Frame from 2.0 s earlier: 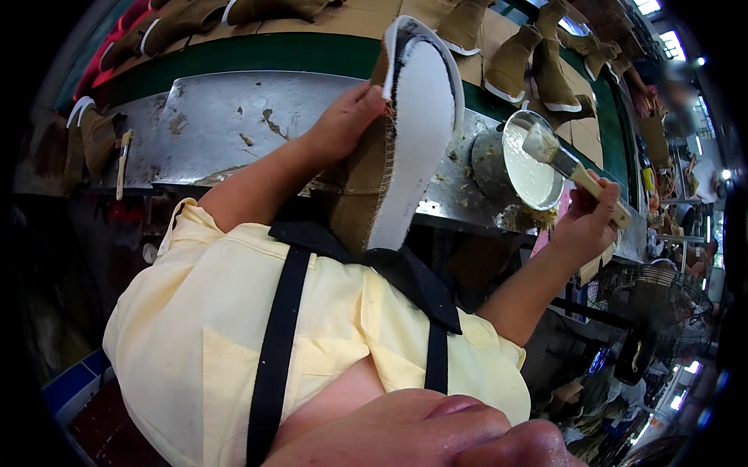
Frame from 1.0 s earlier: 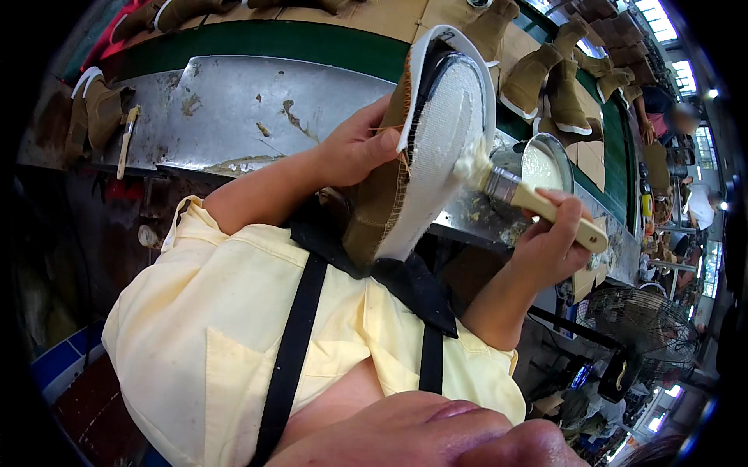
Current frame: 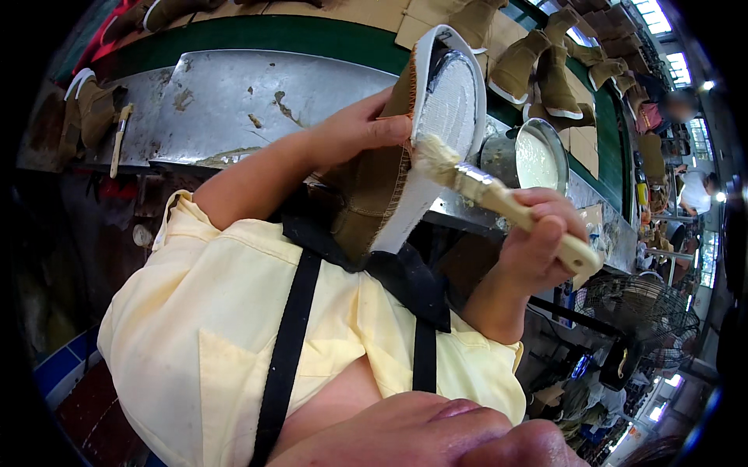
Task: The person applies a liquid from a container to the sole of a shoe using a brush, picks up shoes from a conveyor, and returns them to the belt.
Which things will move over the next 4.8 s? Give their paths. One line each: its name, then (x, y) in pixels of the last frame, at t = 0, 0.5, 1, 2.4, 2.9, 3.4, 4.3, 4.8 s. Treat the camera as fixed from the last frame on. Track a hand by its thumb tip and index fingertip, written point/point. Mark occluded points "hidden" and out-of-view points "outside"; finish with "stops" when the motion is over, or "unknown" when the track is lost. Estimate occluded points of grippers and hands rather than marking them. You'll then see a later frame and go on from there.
wooden-handled glue brush: (505, 201) (511, 202) (529, 166) (539, 134) (546, 101) (539, 92) (460, 222) (468, 199)
brown boot with white sole: (411, 146) (411, 145) (411, 152) (413, 161) (414, 156) (412, 161) stops
left hand: (412, 126)/(431, 99) (408, 131)/(433, 104) (418, 149)/(446, 111) (414, 131)/(442, 119) (405, 131)/(439, 120) (404, 133)/(436, 119) (406, 135)/(420, 109) (415, 138)/(427, 113)
right hand: (557, 223)/(551, 205) (530, 225)/(532, 216) (519, 187)/(521, 175) (566, 166)/(564, 150) (594, 116)/(578, 109) (581, 103)/(563, 93) (461, 282)/(465, 256) (470, 263)/(474, 243)

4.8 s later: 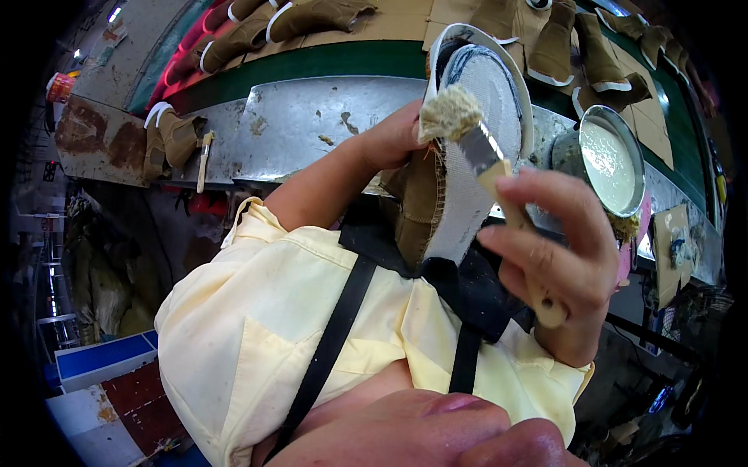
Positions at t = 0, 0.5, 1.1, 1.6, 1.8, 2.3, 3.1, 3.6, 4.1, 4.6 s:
wooden-handled glue brush: (498, 187) (470, 180) (498, 225) (556, 121) (559, 177) (572, 233) (564, 197) (559, 177) (568, 180) (559, 164)
brown boot with white sole: (453, 163) (450, 156) (455, 149) (451, 152) (451, 151) (429, 138) outside (356, 14) stops
brown boot with white sole: (496, 18) (496, 18) (496, 18) (496, 18) (496, 18) (496, 18) (496, 18) (496, 18) outside outside
left hand: (448, 134)/(474, 114) (433, 133)/(469, 116) (440, 135)/(478, 113) (427, 151)/(482, 114) (421, 143)/(473, 107) (416, 121)/(453, 96) (318, 2)/(332, 6) (393, 10)/(400, 22) (478, 25)/(467, 22) (480, 40)/(477, 19)
right hand: (510, 261)/(505, 234) (489, 247)/(487, 225) (516, 291)/(522, 277) (560, 160)/(557, 145) (561, 215)/(562, 203) (572, 254)/(575, 249) (571, 218)/(574, 211) (568, 193)/(570, 189) (577, 195)/(577, 190) (571, 188)/(568, 174)

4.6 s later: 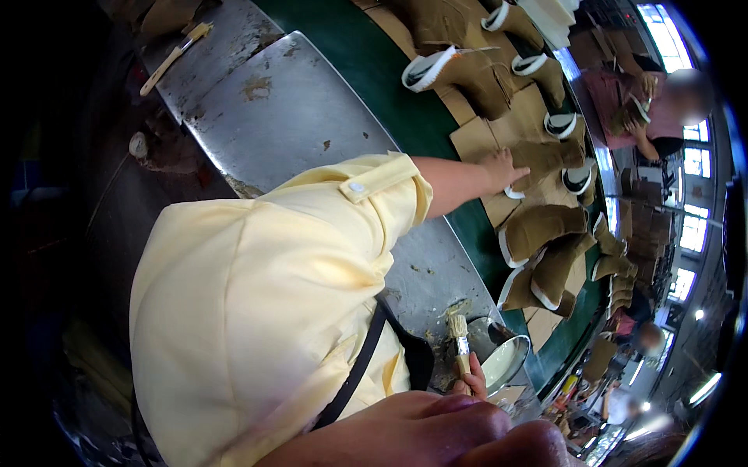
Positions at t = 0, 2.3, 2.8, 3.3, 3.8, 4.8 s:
wooden-handled glue brush: (464, 362) (493, 385) (501, 391) (500, 397) (517, 404) (542, 401)
brown boot with white sole: (541, 161) hidden (450, 253) (440, 348) (422, 363) (433, 362)
right hand: (457, 382)/(464, 374) (504, 395)/(500, 388) (517, 402)/(509, 393) (518, 411)/(510, 401) (545, 429)/(533, 414) (564, 431)/(553, 413)

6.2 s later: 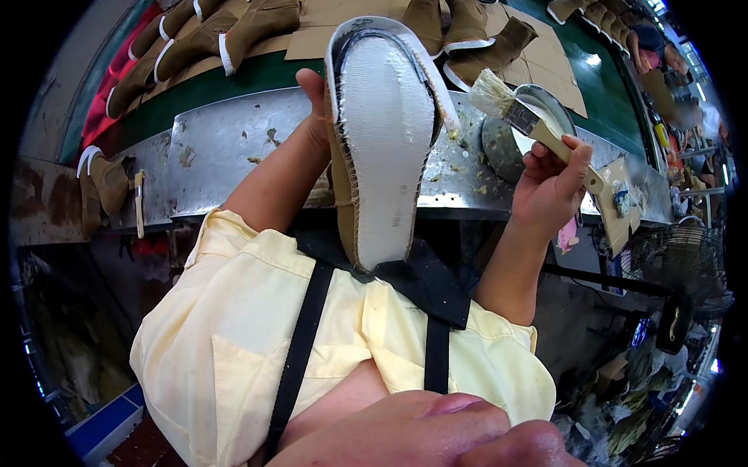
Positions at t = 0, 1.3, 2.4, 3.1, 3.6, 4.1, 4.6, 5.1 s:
wooden-handled glue brush: (541, 132) (514, 164) (563, 119) (528, 91) (527, 61) (571, 84) (564, 98) (488, 55)
brown boot with white sole: (380, 146) (401, 150) (410, 153) (412, 162) (416, 164) (410, 163) (404, 153) (400, 158)
left hand: (283, 77)/(391, 53) (330, 70)/(425, 73) (359, 71)/(435, 82) (389, 69)/(454, 94) (406, 83)/(459, 108) (390, 106)/(443, 118) (373, 95)/(430, 98) (359, 100)/(435, 98)
right hand: (590, 151)/(563, 139) (525, 188)/(523, 176) (585, 137)/(575, 121) (539, 101)/(531, 89) (528, 55)/(514, 49) (607, 75)/(588, 71) (615, 108)/(590, 97) (491, 74)/(495, 56)

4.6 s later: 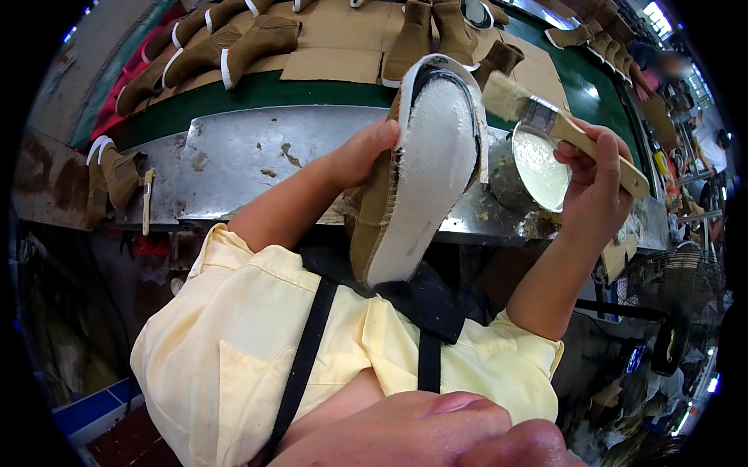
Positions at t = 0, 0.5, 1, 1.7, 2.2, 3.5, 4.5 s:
wooden-handled glue brush: (563, 128) (498, 88) (587, 175) (557, 187) (566, 169) (483, 156) (485, 151)
brown boot with white sole: (415, 175) (407, 180) (416, 168) (423, 172) (432, 168) (431, 177) (430, 183)
left hand: (391, 119)/(441, 125) (379, 122)/(446, 125) (353, 132)/(420, 127) (355, 132)/(415, 129) (369, 122)/(426, 122) (381, 131)/(433, 132) (399, 147)/(444, 134)
right hand: (609, 136)/(588, 127) (499, 105)/(503, 90) (596, 178)/(594, 172) (568, 182)/(563, 181) (592, 190)/(584, 175) (499, 152)/(505, 149) (480, 152)/(507, 151)

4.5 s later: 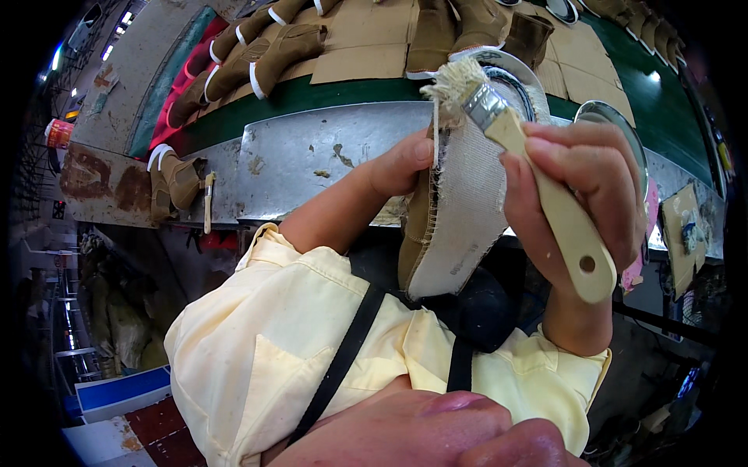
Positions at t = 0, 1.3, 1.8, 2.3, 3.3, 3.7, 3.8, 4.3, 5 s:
wooden-handled glue brush: (520, 152) (601, 227) (596, 219) (592, 199) (600, 198) (606, 200) (602, 197) (596, 208) (611, 236)
brown boot with white sole: (458, 193) (394, 181) (350, 78) (340, 36) (320, 16) stops
brown boot with white sole: (478, 23) (478, 23) (478, 23) (478, 23) (459, 7) (443, 3) (445, 0) (262, 117) (301, 113)
left hand: (429, 150)/(493, 128) (404, 163)/(450, 126) (276, 50)/(302, 45) (300, 54)/(314, 47) (456, 54)/(457, 25) outside outside (235, 15)/(235, 11) (303, 52)/(300, 49)
right hand: (517, 152)/(546, 151) (624, 230)/(623, 231) (623, 222)/(619, 221) (615, 196)/(613, 196) (619, 199)/(617, 196) (626, 202)/(625, 199) (624, 199)/(621, 197) (622, 211)/(616, 206) (630, 238)/(628, 231)

